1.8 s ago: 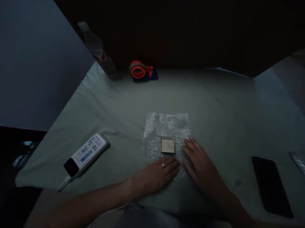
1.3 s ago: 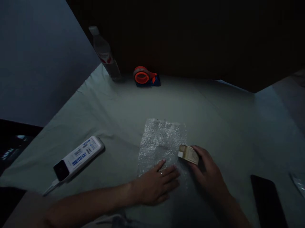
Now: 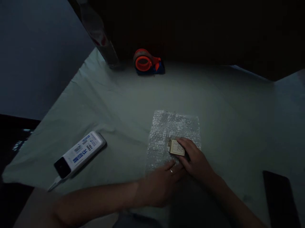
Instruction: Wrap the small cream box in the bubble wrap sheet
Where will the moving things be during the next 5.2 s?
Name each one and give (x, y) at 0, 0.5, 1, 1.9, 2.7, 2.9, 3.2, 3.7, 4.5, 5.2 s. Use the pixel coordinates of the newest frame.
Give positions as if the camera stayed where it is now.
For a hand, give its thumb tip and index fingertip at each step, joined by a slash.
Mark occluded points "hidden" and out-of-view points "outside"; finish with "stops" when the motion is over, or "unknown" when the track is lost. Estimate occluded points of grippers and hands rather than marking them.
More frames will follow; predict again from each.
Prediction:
bubble wrap sheet: (174, 143) (178, 144) (180, 132) (181, 131) (177, 131) (178, 131) (178, 133) (180, 134) (176, 133) (176, 133)
left hand: (178, 190)/(189, 179) (171, 174)/(173, 171) (172, 142)/(169, 146) (169, 136)/(171, 134) (176, 153)/(177, 147) (174, 155)/(175, 145) (155, 137)/(145, 138) (156, 134)/(156, 130) (164, 138)/(165, 134) (159, 142)/(152, 145)
right hand: (179, 153)/(176, 139) (191, 180)/(188, 174) (195, 148)/(194, 154) (181, 153)/(176, 148) (180, 153)/(176, 146) (181, 154)/(177, 147) (178, 156)/(177, 148) (176, 151)/(176, 152) (177, 151)/(176, 151) (176, 153)/(176, 150)

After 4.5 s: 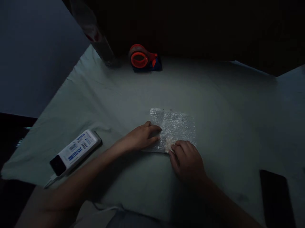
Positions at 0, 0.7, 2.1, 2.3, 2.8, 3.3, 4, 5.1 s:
bubble wrap sheet: (170, 131) (170, 131) (180, 133) (180, 133) (182, 136) (181, 134) (173, 132) (174, 134)
left hand: (159, 137)/(161, 133) (154, 140)/(147, 143) (168, 146)/(173, 150) (169, 153)/(176, 150) (172, 154)/(177, 152) (172, 153)/(177, 152) (169, 156)/(178, 152) (174, 127)/(177, 126)
right hand: (172, 150)/(171, 149) (171, 151)/(171, 149) (176, 154)/(171, 150) (179, 158)/(172, 151) (202, 162)/(199, 159) (190, 149)/(192, 141) (181, 149)/(172, 141) (175, 152)/(170, 140)

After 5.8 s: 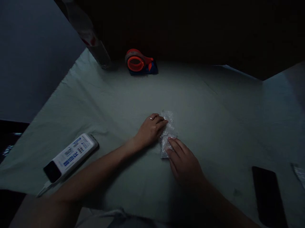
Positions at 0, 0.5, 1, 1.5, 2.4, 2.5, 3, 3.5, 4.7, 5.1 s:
small cream box: (166, 149) (166, 149) (166, 149) (166, 149) (169, 141) (170, 137) (171, 128) (172, 129) (173, 139) (170, 145)
bubble wrap sheet: (168, 134) (168, 133) (169, 133) (167, 134) (169, 135) (170, 133) (171, 128) (172, 128) (173, 138) (169, 143)
left hand: (165, 127)/(169, 122) (164, 118)/(164, 116) (171, 124)/(167, 127) (166, 127)/(167, 127) (167, 149)/(169, 134) (168, 144)/(169, 131) (164, 135)/(169, 126) (166, 137)/(169, 120) (164, 139)/(170, 134) (163, 144)/(171, 137)
right hand: (173, 155)/(166, 150) (172, 154)/(167, 150) (171, 154)/(166, 149) (172, 153)/(166, 147) (170, 145)/(169, 132) (169, 145)/(170, 129) (172, 129)/(173, 120) (173, 136)/(174, 123) (174, 131)/(171, 133) (176, 149)/(168, 143)

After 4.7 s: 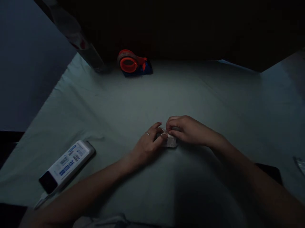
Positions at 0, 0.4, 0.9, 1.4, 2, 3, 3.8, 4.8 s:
small cream box: (170, 141) (167, 147) (172, 147) (165, 156) (166, 158) (169, 149) stops
bubble wrap sheet: (170, 139) (167, 146) (171, 148) (162, 159) (161, 161) (170, 147) (170, 150) (167, 153)
left hand: (162, 141)/(168, 136) (161, 146)/(168, 139) (162, 155)/(166, 147) (165, 167)/(165, 143) (164, 164)/(168, 148) (146, 156)/(150, 141) (160, 178)/(158, 178) (153, 143)/(158, 138)
right hand: (171, 132)/(168, 135) (174, 151)/(166, 145) (181, 146)/(175, 139) (175, 159)/(169, 156) (171, 150)/(168, 152) (193, 158)/(192, 146) (186, 172)/(187, 178) (181, 145)/(179, 134)

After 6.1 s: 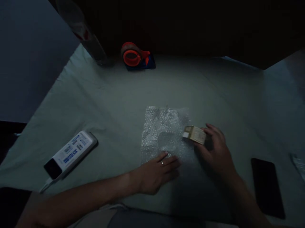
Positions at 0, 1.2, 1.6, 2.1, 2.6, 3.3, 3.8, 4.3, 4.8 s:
small cream box: (195, 135) (168, 141) stops
bubble wrap sheet: (165, 141) (165, 141) (165, 141) (165, 140) (169, 130) (167, 126) stops
left hand: (167, 181)/(180, 173) (169, 180)/(178, 172) (169, 186)/(179, 173) (171, 173)/(176, 168) (160, 142)/(161, 142) (162, 132)/(160, 135) (162, 129)/(160, 133) (150, 127)/(145, 128) (155, 132)/(156, 120)
right hand: (196, 141)/(200, 130) (172, 146)/(169, 134) (172, 146)/(168, 133) (179, 174)/(178, 161) (184, 145)/(184, 151) (183, 137)/(183, 140) (169, 147)/(164, 141) (170, 147)/(163, 139) (171, 146)/(161, 137)

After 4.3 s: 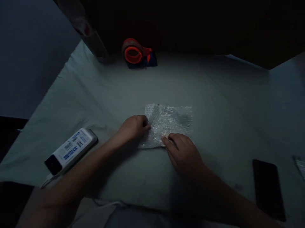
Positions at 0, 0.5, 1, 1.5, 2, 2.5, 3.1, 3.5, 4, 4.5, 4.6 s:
bubble wrap sheet: (167, 127) (168, 126) (168, 126) (168, 125) (174, 126) (175, 126) (168, 127) (170, 127) (173, 126) (177, 126) (177, 126)
left hand: (151, 126)/(145, 127) (155, 131)/(157, 119) (151, 137)/(143, 138) (157, 133)/(147, 116) (161, 137)/(159, 127) (163, 136)/(159, 131) (148, 134)/(147, 139) (151, 136)/(150, 140) (159, 134)/(150, 138) (165, 132)/(163, 141) (163, 136)/(167, 142)
right hand: (170, 146)/(163, 138) (171, 145)/(161, 136) (170, 145)/(161, 136) (168, 145)/(160, 137) (169, 146)/(161, 137) (172, 150)/(167, 145) (164, 145)/(159, 135) (163, 141)/(160, 135) (161, 141)/(159, 135) (172, 148)/(166, 142) (172, 149)/(166, 144)

